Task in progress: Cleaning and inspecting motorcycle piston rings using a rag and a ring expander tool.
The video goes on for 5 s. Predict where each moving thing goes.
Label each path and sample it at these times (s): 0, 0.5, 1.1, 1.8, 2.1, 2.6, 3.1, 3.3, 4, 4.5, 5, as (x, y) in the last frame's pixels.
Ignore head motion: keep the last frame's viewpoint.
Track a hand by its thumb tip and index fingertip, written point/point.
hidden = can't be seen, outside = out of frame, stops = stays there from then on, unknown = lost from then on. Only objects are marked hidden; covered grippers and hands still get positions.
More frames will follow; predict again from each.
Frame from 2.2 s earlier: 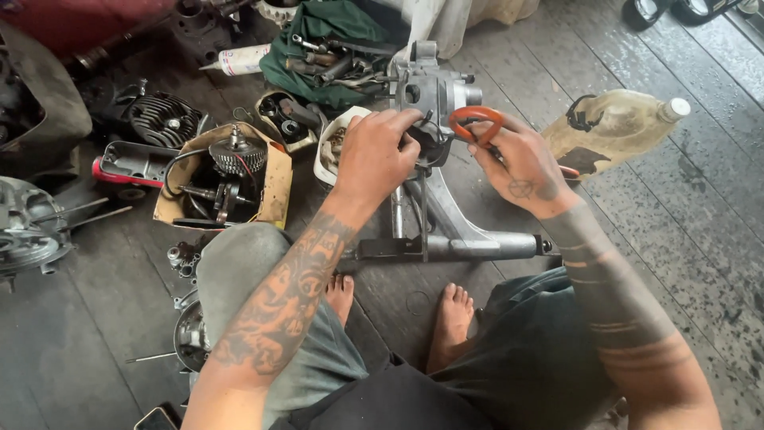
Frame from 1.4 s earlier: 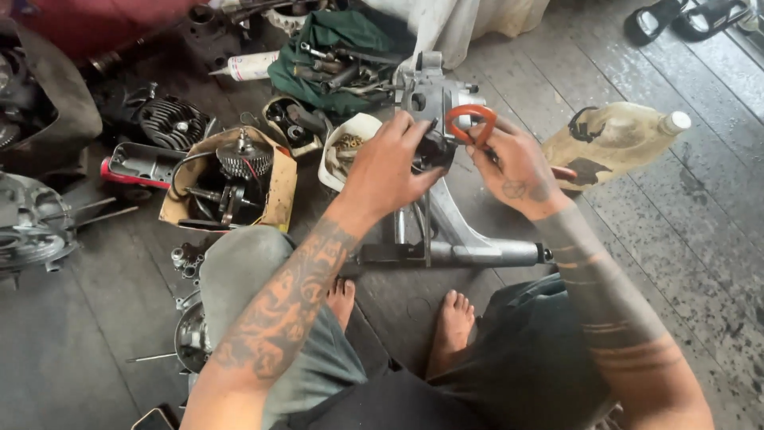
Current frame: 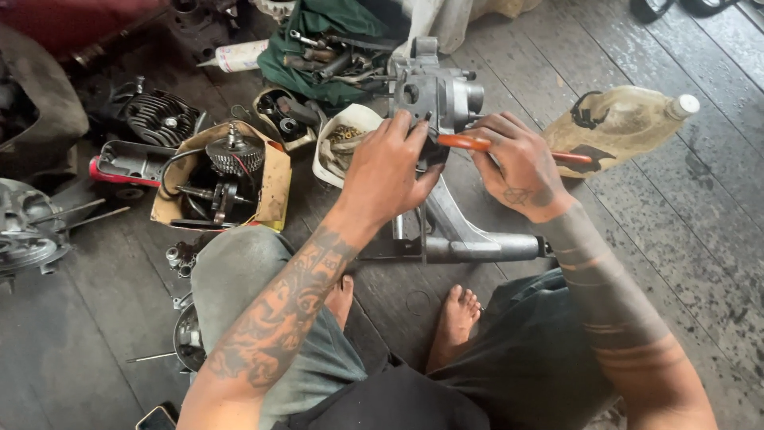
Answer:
right hand: (469, 141)/(463, 144) (468, 141)/(471, 143) (464, 139)/(474, 148) (465, 143)/(465, 140) (468, 142)/(467, 140) (469, 140)/(473, 139) (472, 144)/(483, 149) (476, 142)/(488, 152) (470, 144)/(482, 154) (471, 144)/(474, 141) (470, 145)/(477, 149)

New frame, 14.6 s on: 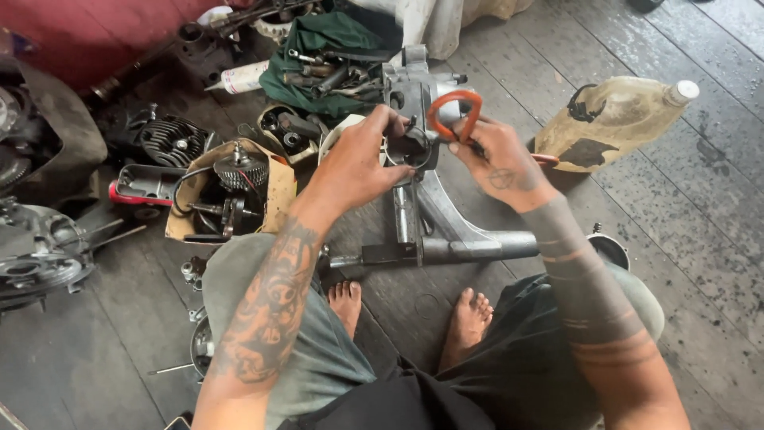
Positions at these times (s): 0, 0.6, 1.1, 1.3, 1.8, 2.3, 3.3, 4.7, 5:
orange-handled scissors: (468, 137) (468, 142) (455, 143) (455, 139) (440, 160) (448, 151) (457, 149) (465, 138) (466, 138)
right hand: (451, 148)/(455, 149) (453, 156)/(460, 155) (440, 152)/(455, 156) (440, 151)/(452, 154) (444, 176)/(440, 160) (442, 167)/(445, 169) (439, 155)/(445, 157) (454, 150)/(455, 146) (454, 150)/(459, 148)

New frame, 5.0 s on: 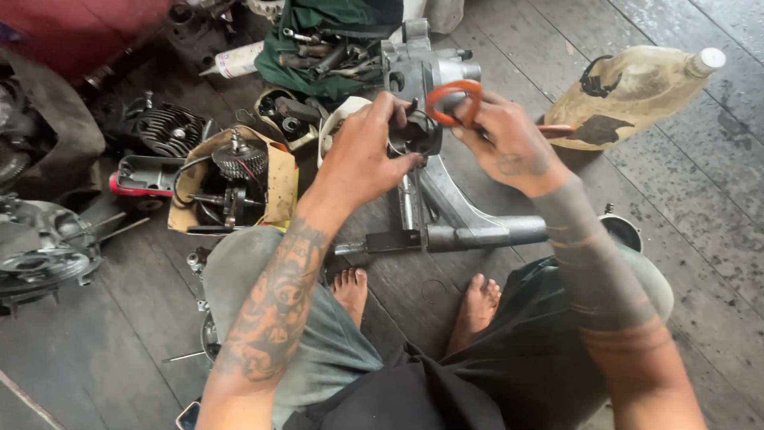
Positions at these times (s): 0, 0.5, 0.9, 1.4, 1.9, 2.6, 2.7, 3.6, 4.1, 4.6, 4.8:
left hand: (414, 162)/(403, 119) (413, 165)/(403, 123) (417, 166)/(399, 131) (416, 164)/(399, 123) (410, 162)/(396, 123) (431, 158)/(404, 114) (430, 160)/(404, 115) (427, 163)/(406, 116) (429, 161)/(405, 117) (432, 157)/(403, 117) (438, 157)/(405, 112)
right hand: (460, 133)/(465, 132) (457, 131)/(453, 121) (450, 128)/(457, 126) (448, 134)/(455, 132) (448, 129)/(455, 131) (449, 123)/(453, 123) (446, 122)/(452, 123) (453, 135)/(471, 137) (452, 128)/(458, 128) (453, 134)/(458, 134) (451, 124)/(456, 125)

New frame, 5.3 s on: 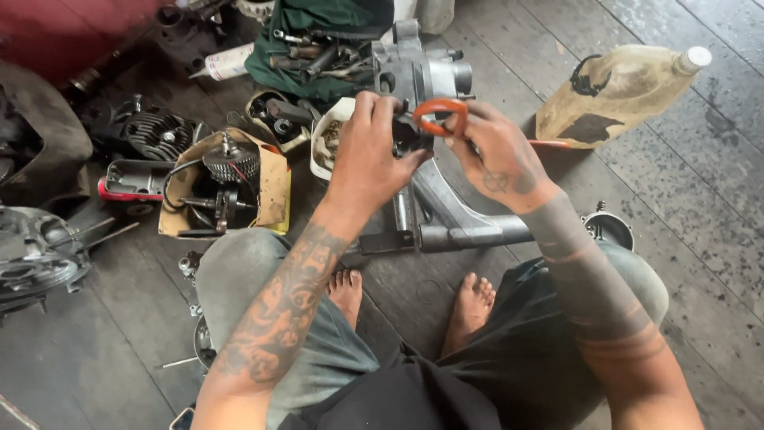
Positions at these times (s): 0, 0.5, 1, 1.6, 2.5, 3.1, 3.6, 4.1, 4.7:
orange-handled scissors: (462, 131) (456, 124) (455, 129) (492, 120) (466, 124) (462, 118) (503, 120) (473, 126) (465, 123)
left hand: (432, 158)/(400, 108) (433, 155)/(400, 113) (425, 149)/(391, 107) (450, 154)/(392, 112) (447, 155)/(401, 125) (434, 170)/(410, 109) (430, 164)/(399, 106) (429, 165)/(396, 106) (426, 167)/(407, 109)
right hand: (446, 138)/(454, 136) (446, 131)/(459, 140) (443, 141)/(462, 149) (474, 134)/(477, 122) (444, 126)/(446, 128) (452, 126)/(448, 114) (492, 114)/(482, 95) (450, 128)/(450, 127) (447, 121)/(455, 132)

